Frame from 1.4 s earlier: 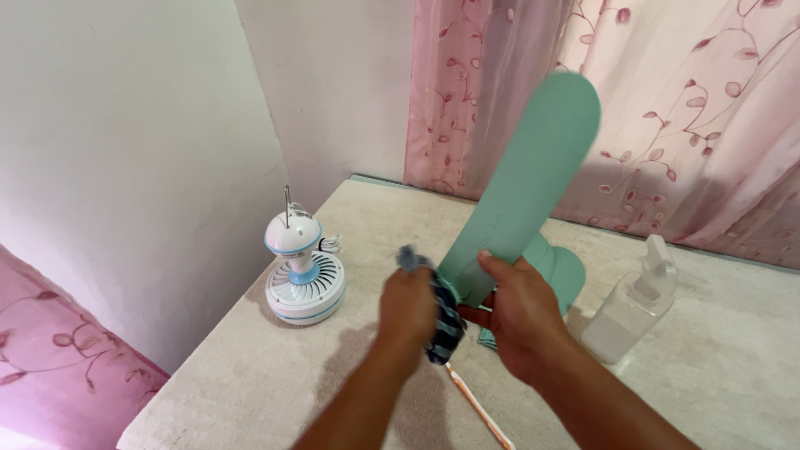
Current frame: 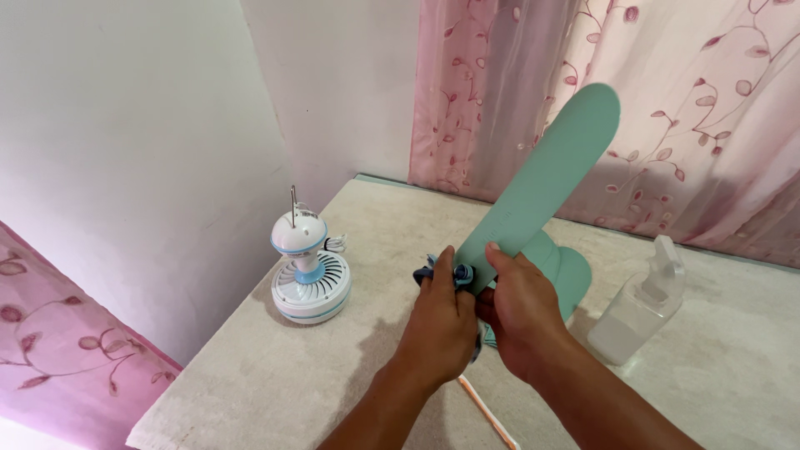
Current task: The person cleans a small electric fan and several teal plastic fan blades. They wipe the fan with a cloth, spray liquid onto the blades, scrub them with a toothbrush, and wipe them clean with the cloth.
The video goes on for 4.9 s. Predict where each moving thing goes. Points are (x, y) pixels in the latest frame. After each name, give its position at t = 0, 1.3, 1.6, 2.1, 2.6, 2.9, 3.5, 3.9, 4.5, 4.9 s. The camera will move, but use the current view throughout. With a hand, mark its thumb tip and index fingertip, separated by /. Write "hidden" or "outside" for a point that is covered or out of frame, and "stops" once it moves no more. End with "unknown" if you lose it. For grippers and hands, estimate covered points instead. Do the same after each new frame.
teal plastic fan blade: (531, 198) (477, 239) (484, 252) (492, 245) (483, 297) (478, 330) (471, 260) (471, 252) (463, 272) (494, 208)
blue striped cloth: (452, 275) (461, 258) (457, 248) (448, 311) (447, 349) (444, 355) (459, 284) (458, 280) (413, 207) (492, 264)
left hand: (463, 292)/(447, 250) (447, 231)/(456, 218) (463, 250)/(450, 221) (435, 293)/(423, 273) (451, 370)/(418, 326) (430, 366)/(429, 354) (449, 278)/(436, 275) (455, 281)/(456, 295) (414, 201)/(432, 220) (492, 272)/(506, 295)
right hand: (492, 244)/(475, 248) (479, 279)/(464, 262) (472, 271)/(465, 264) (482, 274)/(482, 262) (484, 312)/(489, 308) (481, 337)/(490, 328) (488, 283)/(479, 272) (489, 267)/(476, 268) (486, 268)/(485, 270) (512, 214)/(498, 217)

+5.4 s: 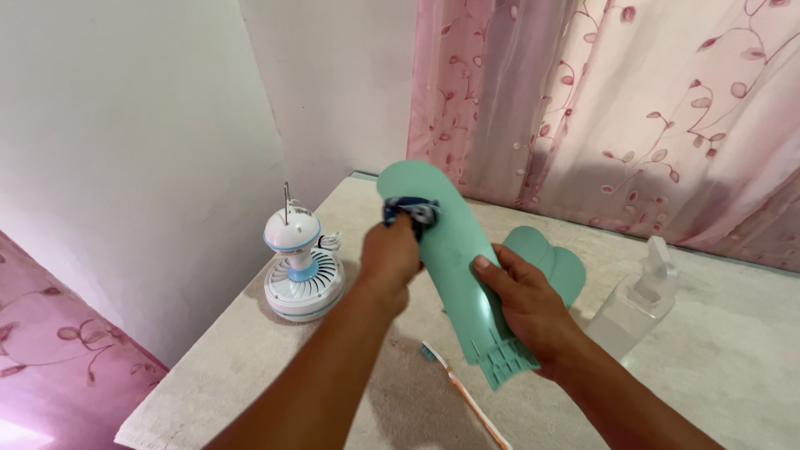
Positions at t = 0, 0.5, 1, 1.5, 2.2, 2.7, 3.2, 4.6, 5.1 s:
teal plastic fan blade: (459, 266) (424, 251) (498, 242) (498, 228) (476, 224) (461, 261) (453, 243) (465, 241) (476, 221)
blue striped cloth: (411, 212) (354, 224) (398, 238) (394, 247) (418, 253) (403, 257) (420, 237) (425, 287) (450, 280)
left hand: (405, 207)/(424, 222) (350, 226)/(349, 223) (395, 240)/(400, 236) (388, 242)/(381, 257) (413, 243)/(402, 265) (384, 242)/(410, 266) (431, 238)/(422, 259) (396, 258)/(415, 262) (430, 263)/(458, 270)
right hand: (477, 255)/(463, 259) (488, 261)/(503, 234) (461, 245)/(446, 259) (472, 242)/(466, 250) (475, 231)/(466, 249) (457, 263)/(448, 271) (460, 254)/(442, 266) (483, 241)/(464, 259) (495, 232)/(475, 249)

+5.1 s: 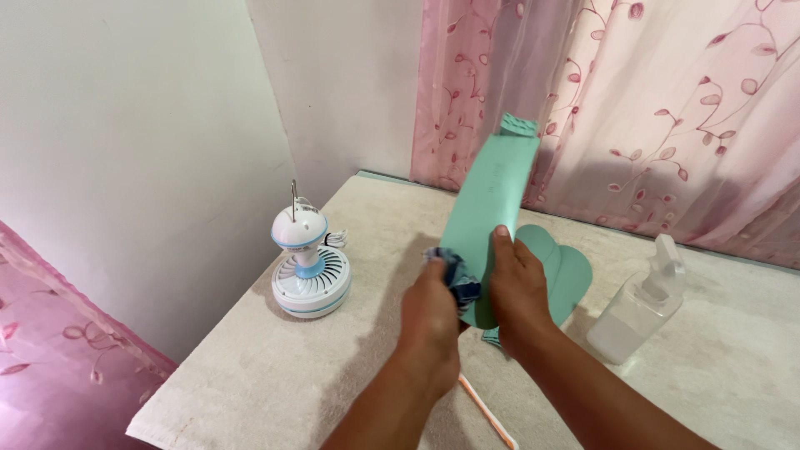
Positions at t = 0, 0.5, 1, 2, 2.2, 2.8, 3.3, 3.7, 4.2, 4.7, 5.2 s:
teal plastic fan blade: (484, 219) (470, 233) (445, 283) (453, 230) (452, 228) (450, 233) (405, 240) (421, 244) (475, 280) (416, 235) (426, 227)
blue striped cloth: (458, 278) (440, 264) (398, 207) (474, 244) (466, 251) (460, 341) (474, 282) (436, 281) (467, 176) (419, 282) (455, 261)
left hand: (438, 260)/(466, 267) (445, 250)/(433, 265) (394, 189)/(394, 211) (477, 263)/(464, 236) (474, 257)/(446, 234) (459, 233)/(433, 243) (410, 230)/(417, 235) (398, 234)/(440, 245) (443, 242)/(506, 252) (396, 223)/(447, 237) (404, 211)/(463, 216)
right hand: (503, 229)/(483, 247) (481, 244)/(477, 278) (464, 277)/(455, 301) (485, 262)/(480, 242) (472, 266)/(474, 237) (452, 296)/(452, 315) (495, 256)/(477, 280) (439, 334)/(425, 297) (473, 211)/(461, 179) (442, 339)/(421, 288) (488, 291)/(460, 251)

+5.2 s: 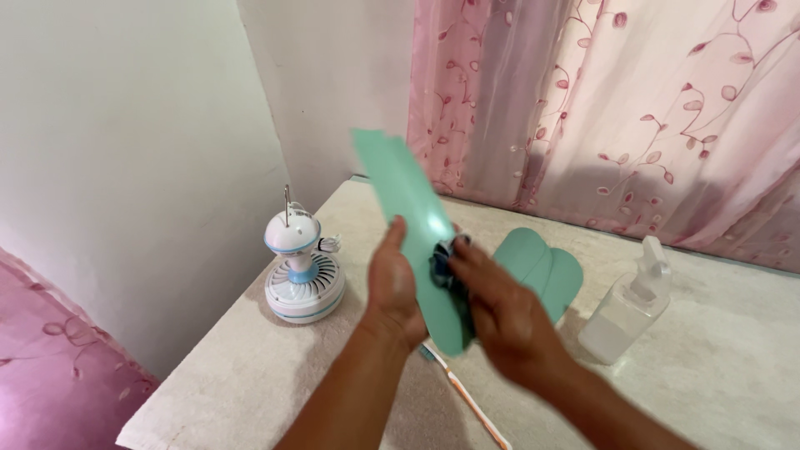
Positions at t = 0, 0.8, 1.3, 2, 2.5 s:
teal plastic fan blade: (419, 231) (419, 241) (455, 266) (405, 229) (401, 229)
blue striped cloth: (448, 265) (430, 285) (445, 210) (423, 281) (477, 322)
left hand: (397, 215)/(456, 221) (397, 227)/(431, 240) (418, 222)/(466, 230) (378, 222)/(417, 222) (386, 225)/(410, 221)
right hand: (480, 294)/(453, 255) (452, 347)/(431, 298) (467, 242)/(451, 210) (456, 359)/(427, 303) (482, 300)/(481, 286)

